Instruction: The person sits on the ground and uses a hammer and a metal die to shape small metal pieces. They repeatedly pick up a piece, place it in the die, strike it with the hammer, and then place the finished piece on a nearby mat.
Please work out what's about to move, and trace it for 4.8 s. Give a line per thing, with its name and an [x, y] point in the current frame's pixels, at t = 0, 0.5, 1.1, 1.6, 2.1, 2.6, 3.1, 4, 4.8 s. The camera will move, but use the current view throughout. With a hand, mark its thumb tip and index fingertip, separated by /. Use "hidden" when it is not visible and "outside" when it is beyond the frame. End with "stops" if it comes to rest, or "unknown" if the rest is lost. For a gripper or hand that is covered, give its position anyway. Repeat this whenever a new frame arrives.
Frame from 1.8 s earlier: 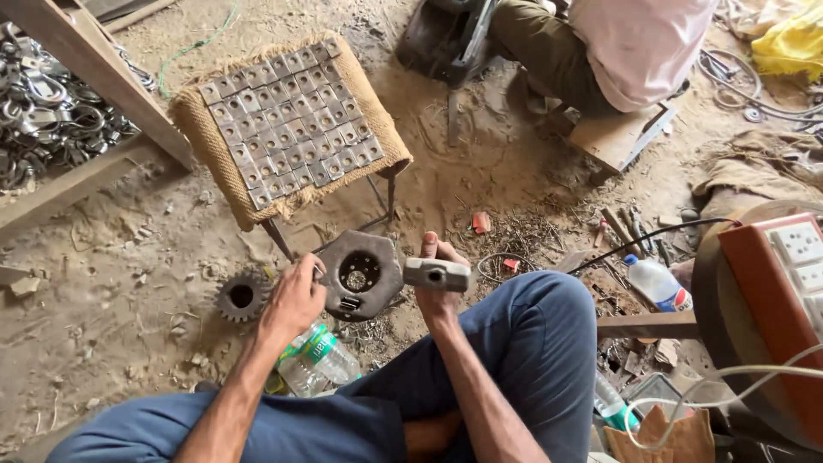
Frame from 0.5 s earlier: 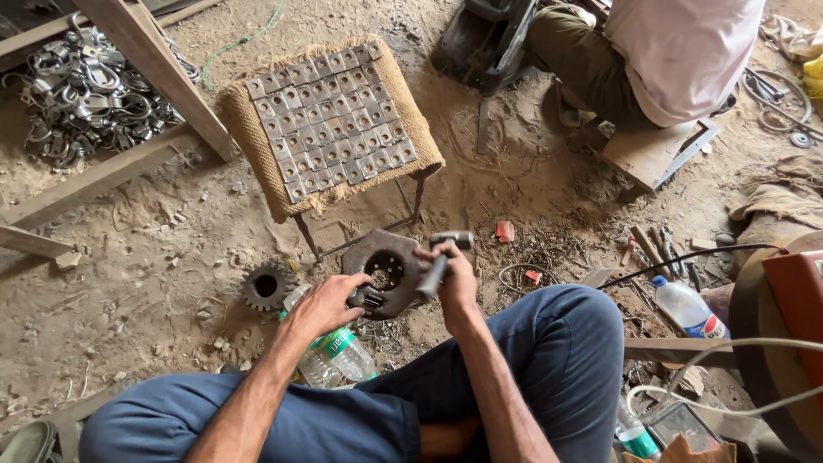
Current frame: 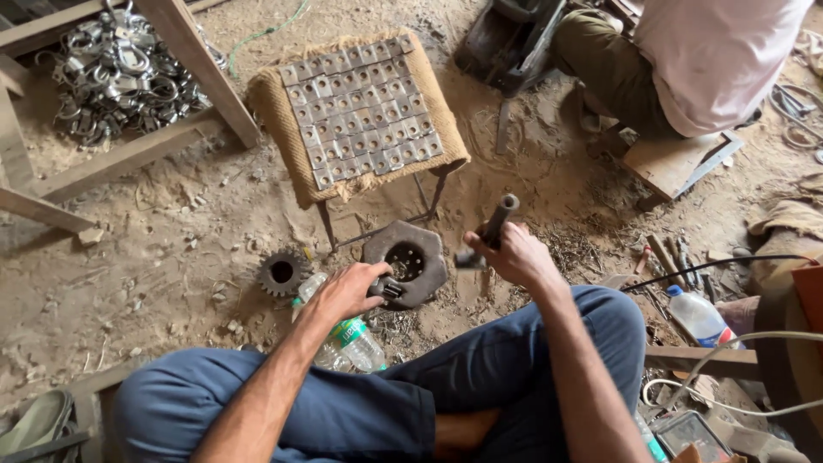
steel hammer with dark handle: [489, 235] [518, 234] [509, 234] [487, 240] [482, 266] [487, 213] [534, 212] [463, 233] [461, 232]
small square metal plate with hole: hidden hidden hidden hidden hidden hidden hidden [362, 272] [346, 254]
left hand: [383, 298]/[389, 273] [384, 300]/[391, 274] [372, 291]/[385, 281] [376, 294]/[388, 282] [368, 291]/[381, 282] [373, 291]/[393, 274] [368, 290]/[387, 284] [370, 286]/[372, 269] [353, 261]/[348, 250]
right hand: [474, 242]/[490, 256] [521, 197]/[505, 219] [497, 204]/[492, 227] [473, 208]/[457, 222] [471, 271]/[477, 271] [505, 195]/[480, 202] [577, 208]/[536, 205] [493, 212]/[461, 222] [484, 211]/[456, 223]

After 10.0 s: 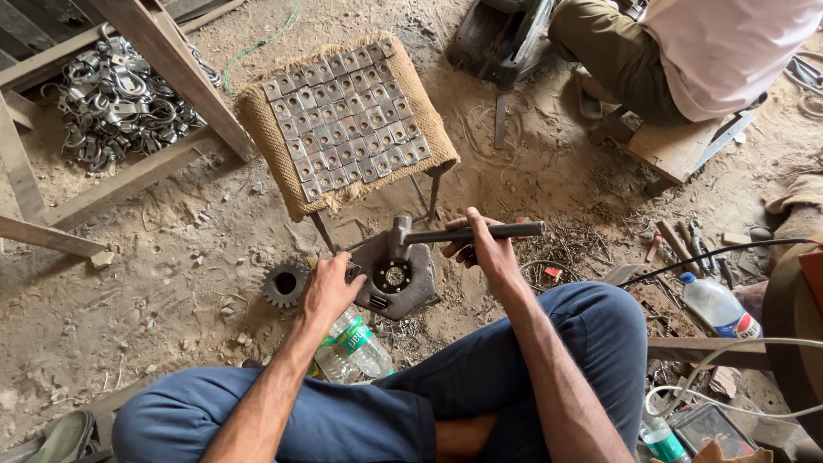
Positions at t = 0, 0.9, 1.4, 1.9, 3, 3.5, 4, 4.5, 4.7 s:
steel hammer with dark handle: [457, 235] [456, 236] [456, 235] [456, 235] [453, 236] [434, 256] [442, 276] [431, 262] [442, 270]
small square metal plate with hole: [352, 269] [352, 269] [352, 269] [352, 269] [355, 267] [352, 273] [359, 261] [365, 258] [369, 258]
left hand: [362, 276]/[347, 259] [363, 277]/[347, 258] [362, 277]/[347, 258] [362, 277]/[348, 259] [363, 274]/[348, 259] [364, 279]/[352, 263] [366, 270]/[356, 257] [350, 269]/[348, 239] [359, 264]/[352, 236]
right hand: [474, 212]/[452, 224] [474, 213]/[452, 225] [475, 212]/[452, 223] [475, 213]/[452, 224] [437, 233]/[437, 230] [427, 266]/[420, 253] [440, 271]/[435, 274] [441, 278]/[422, 243] [440, 279]/[425, 255]

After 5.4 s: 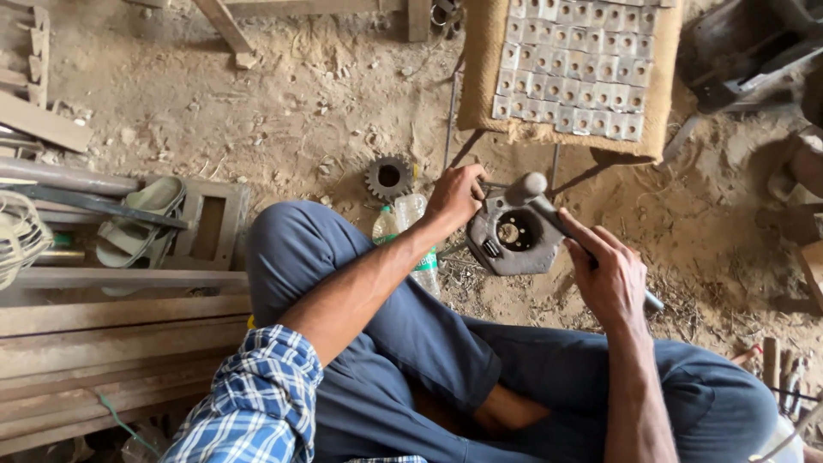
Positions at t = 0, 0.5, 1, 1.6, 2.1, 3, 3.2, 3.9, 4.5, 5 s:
steel hammer with dark handle: [576, 235] [558, 240] [568, 230] [572, 234] [576, 241] [574, 240] [572, 241] [561, 245] [555, 242] [577, 236]
left hand: [462, 194]/[482, 181] [465, 174]/[470, 183] [464, 168]/[472, 176] [489, 197]/[484, 182] [484, 205]/[479, 207] [481, 201]/[477, 190] [482, 204]/[477, 192] [474, 183]/[477, 178] [461, 196]/[471, 182] [488, 210]/[494, 177]
right hand: [565, 242]/[567, 210] [548, 244]/[543, 211] [561, 240]/[558, 207] [566, 238]/[564, 203] [566, 240]/[565, 205] [563, 240]/[566, 207] [560, 240]/[561, 199] [547, 246]/[531, 210] [543, 242]/[527, 211] [561, 237]/[560, 203]

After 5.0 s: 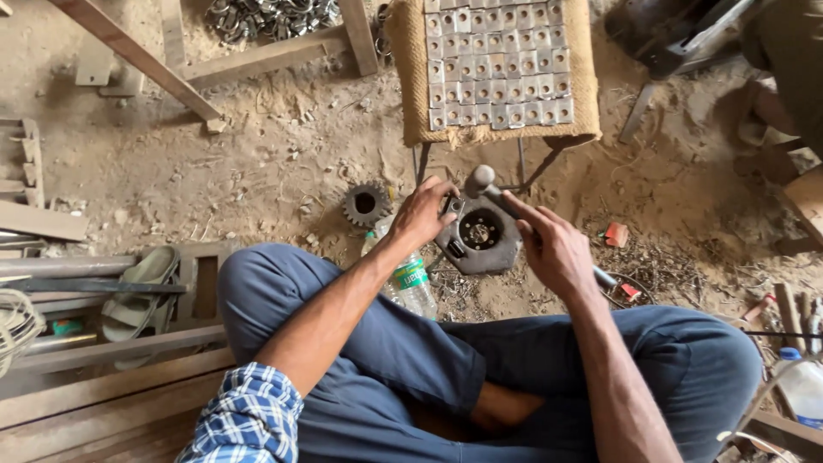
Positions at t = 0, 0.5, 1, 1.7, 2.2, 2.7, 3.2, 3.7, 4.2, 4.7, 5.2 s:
steel hammer with dark handle: [534, 223] [532, 228] [531, 232] [526, 227] [527, 230] [530, 230] [532, 231] [514, 235] [528, 226] [523, 233] [533, 246]
small square metal plate with hole: [454, 205] [453, 179] [452, 173] [453, 199] [447, 207] stops
left hand: [454, 215]/[453, 184] [448, 181]/[449, 176] [447, 177]/[449, 170] [449, 215]/[454, 192] [451, 222]/[452, 195] [452, 218]/[445, 193] [446, 207]/[449, 194] [432, 212]/[446, 200] [426, 204]/[447, 193] [443, 213]/[443, 200] [450, 210]/[444, 197]
right hand: [519, 226]/[510, 195] [520, 229]/[509, 195] [518, 231]/[506, 197] [516, 234]/[505, 199] [519, 232]/[507, 197] [519, 230]/[512, 191] [522, 232]/[495, 198] [507, 238]/[474, 208] [513, 226]/[495, 191] [504, 232]/[501, 191] [504, 241]/[505, 227]

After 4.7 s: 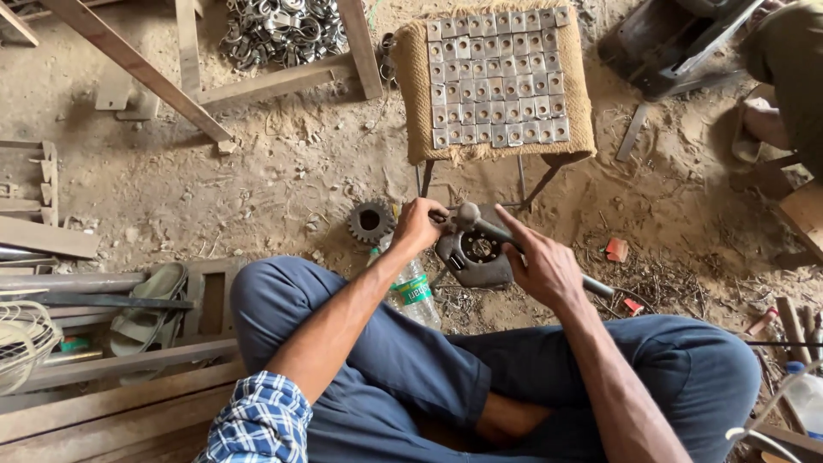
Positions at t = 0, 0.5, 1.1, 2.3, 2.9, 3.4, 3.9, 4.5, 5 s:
steel hammer with dark handle: [525, 246] [534, 258] stops
small square metal plate with hole: [444, 215] [448, 218] [486, 224] [508, 226] [569, 117] [585, 35] [570, 38] stops
left hand: [447, 228]/[447, 216] [453, 225]/[448, 213] [490, 224]/[489, 207] [497, 230]/[504, 215] [495, 219]/[495, 205] [502, 222]/[507, 203] [509, 213]/[513, 203] [511, 220]/[516, 209] [511, 222]/[515, 210]
right hand: [506, 244]/[503, 205] [506, 253]/[507, 240] [506, 234]/[506, 217] [512, 237]/[513, 220] [561, 124]/[561, 116] [585, 43]/[589, 35] [575, 38]/[578, 35] [575, 36]/[575, 40] [595, 45]/[597, 31]

